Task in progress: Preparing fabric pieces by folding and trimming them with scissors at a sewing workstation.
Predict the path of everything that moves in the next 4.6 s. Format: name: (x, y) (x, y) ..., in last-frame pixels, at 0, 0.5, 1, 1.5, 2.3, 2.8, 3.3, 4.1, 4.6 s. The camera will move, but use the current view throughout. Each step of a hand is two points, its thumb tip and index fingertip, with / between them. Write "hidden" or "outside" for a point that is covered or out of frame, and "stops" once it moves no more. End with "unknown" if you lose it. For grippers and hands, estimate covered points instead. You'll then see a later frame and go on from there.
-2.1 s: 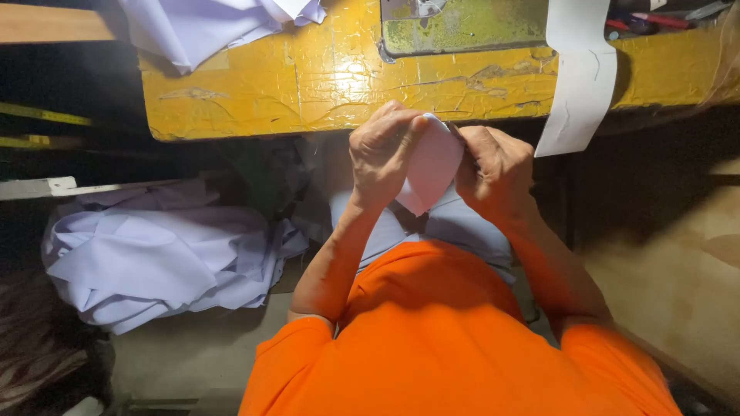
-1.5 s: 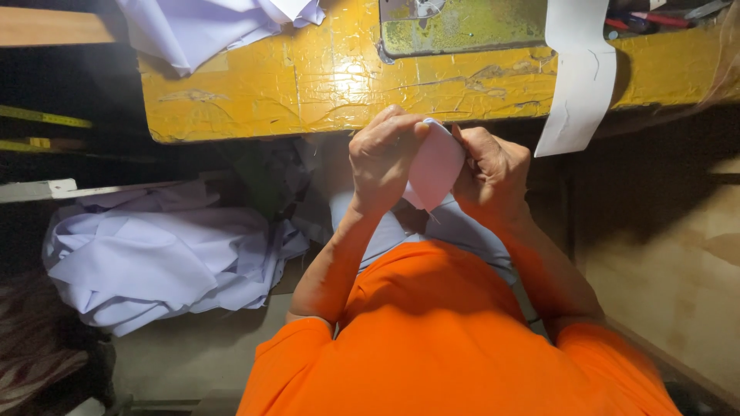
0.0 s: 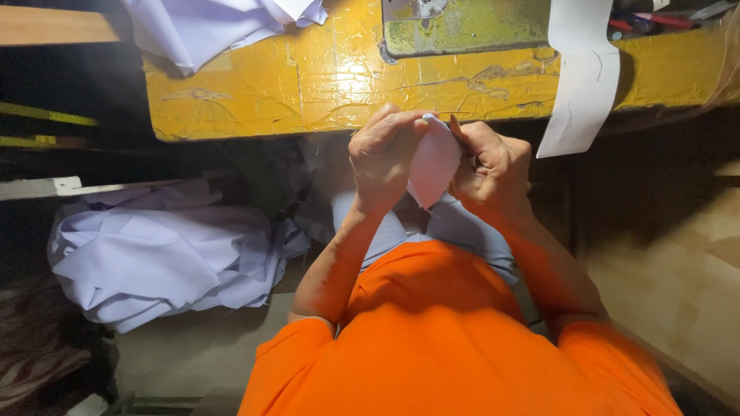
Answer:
small white fabric piece: (434, 162) (434, 163) (432, 160) (434, 160) (437, 165) (434, 171) (439, 163) (429, 164) (412, 141)
scissors with yellow-wrapped handles: (466, 150) (467, 151) (465, 159) (464, 152) (466, 150) (462, 154) (460, 150) (458, 149) (556, 75)
left hand: (427, 123)/(432, 117) (428, 122)/(433, 110) (430, 119)/(432, 106) (425, 125)/(426, 116) (423, 127)/(429, 123) (416, 128)/(425, 127) (417, 135)/(419, 122) (419, 128)/(417, 118) (392, 114)/(401, 103)
right hand: (453, 133)/(453, 157) (450, 140)/(449, 162) (450, 143)/(448, 155) (453, 138)/(448, 153) (451, 134)/(450, 154) (448, 139)/(450, 157) (442, 133)/(448, 155) (447, 134)/(444, 151) (510, 55)/(551, 55)

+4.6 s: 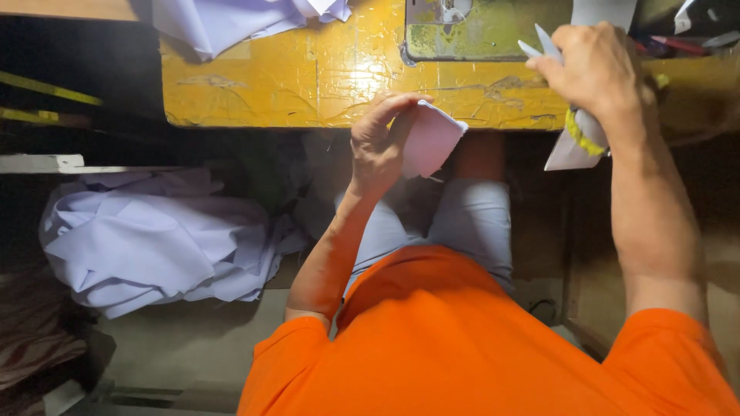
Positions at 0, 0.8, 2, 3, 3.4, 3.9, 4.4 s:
small white fabric piece: (430, 140) (411, 124) (384, 138) (362, 138) (361, 137) (354, 139) (342, 113)
scissors with yellow-wrapped handles: (572, 87) (576, 69) stops
left hand: (412, 111)/(423, 101) (437, 138)/(409, 92) (373, 88)/(378, 86) (364, 100)/(371, 114) (361, 101)/(354, 85) (351, 100)/(352, 89) (324, 26)/(338, 27)
right hand: (528, 64)/(568, 67) (421, 151)/(425, 117) (383, 109)/(397, 120) (372, 101)/(368, 79) (376, 105)/(379, 93) (382, 119)/(376, 97) (383, 107)/(380, 68)

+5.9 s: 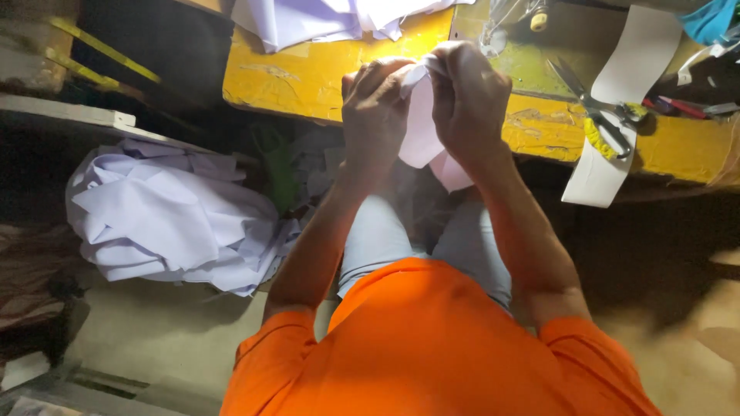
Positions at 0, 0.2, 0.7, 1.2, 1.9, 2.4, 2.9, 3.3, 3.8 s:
small white fabric piece: (421, 125) (433, 126) (431, 148) (426, 157) (419, 169) (416, 152) (428, 159) (430, 152) (432, 149)
left hand: (421, 81)/(411, 65) (423, 93)/(425, 78) (426, 125)/(435, 121) (432, 124)/(439, 124) (419, 139)/(426, 136) (430, 130)/(431, 125) (427, 131)/(433, 131) (439, 131)/(442, 135) (445, 123)/(445, 137)
right hand: (434, 57)/(436, 68) (431, 58)/(442, 71) (435, 83)/(438, 102) (437, 100)/(434, 117) (421, 120)/(418, 131) (442, 117)/(443, 116) (445, 123)/(445, 127) (459, 115)/(467, 135) (472, 104)/(468, 115)

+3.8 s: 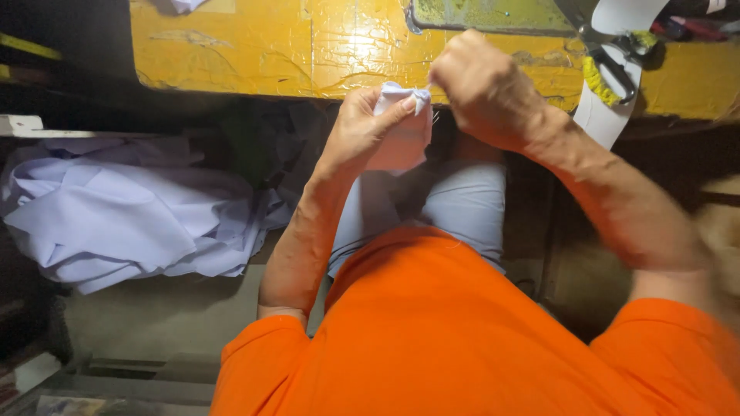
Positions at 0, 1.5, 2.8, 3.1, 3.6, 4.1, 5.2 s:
small white fabric piece: (405, 133) (420, 140) (411, 111) (411, 110) (408, 109) (409, 131) (378, 143)
scissors with yellow-wrapped handles: (597, 44) (597, 44) (593, 47) (591, 42) (597, 38) (526, 114) (426, 138)
left hand: (417, 100)/(420, 113) (410, 83)/(410, 93) (416, 52)/(413, 65) (414, 58)/(417, 59) (411, 52)/(416, 54) (379, 72)/(389, 51) (392, 50)/(399, 75)
right hand: (448, 70)/(445, 84) (425, 102)/(435, 111) (615, 72)/(614, 54) (622, 69)/(626, 47) (624, 69)/(623, 45) (507, 151)/(524, 119) (452, 159)/(422, 162)

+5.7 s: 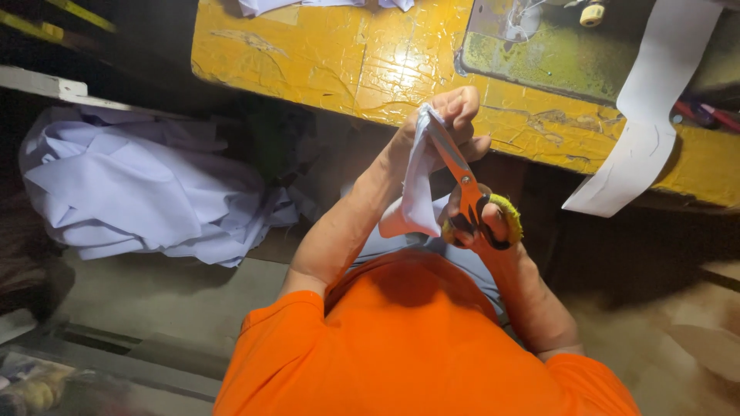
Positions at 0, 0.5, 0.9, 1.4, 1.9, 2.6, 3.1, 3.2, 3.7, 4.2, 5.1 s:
small white fabric piece: (416, 183) (418, 187) (422, 185) (436, 177) (433, 174) (444, 178) (444, 178) (444, 178) (440, 180) (437, 179) (459, 162)
scissors with yellow-wrapped handles: (468, 185) (468, 193) (481, 194) (481, 205) (480, 202) (471, 202) (464, 199) (464, 199) (466, 200) (466, 196) (607, 96)
left hand: (457, 101)/(459, 117) (470, 108)/(467, 127) (449, 91)/(457, 132) (439, 101)/(444, 129) (449, 103)/(443, 131) (442, 101)/(438, 129) (438, 98)/(441, 127) (436, 98)/(446, 125) (435, 104)/(441, 131) (434, 97)/(435, 130) (449, 97)/(457, 121)
right hand: (496, 205)/(447, 212) (486, 215)/(456, 219) (503, 220)/(453, 221) (472, 239)/(478, 218) (469, 235)/(480, 211) (457, 233)/(469, 215) (447, 233)/(465, 212) (448, 233)/(466, 214) (449, 233)/(467, 210) (462, 219)/(469, 203) (476, 131)/(477, 135)

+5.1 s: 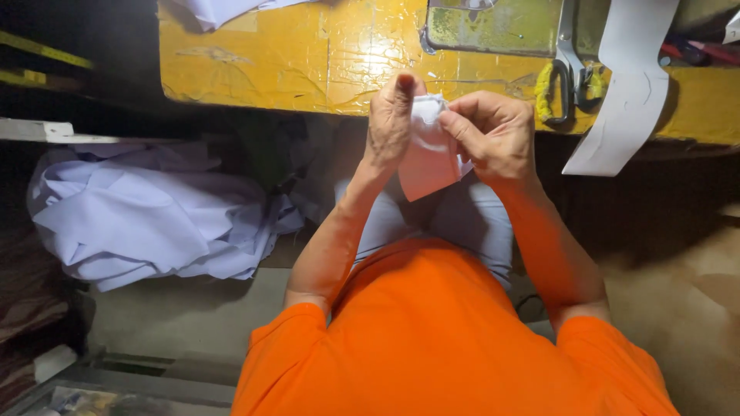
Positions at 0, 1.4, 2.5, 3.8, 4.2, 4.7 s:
small white fabric piece: (429, 147) (426, 122) (323, 105) (402, 132) stops
scissors with yellow-wrapped handles: (568, 60) (568, 60) (528, 67) (463, 106) (450, 146) (452, 143)
left hand: (404, 83)/(422, 105) (438, 125)/(436, 107) (383, 115)/(387, 127) (395, 104)/(398, 102) (398, 95)/(403, 94) (402, 102)/(406, 97)
right hand: (441, 114)/(442, 118) (496, 82)/(504, 84) (606, 36)/(537, 60) (437, 137)/(467, 94) (443, 180)/(458, 163) (448, 176)/(460, 156)

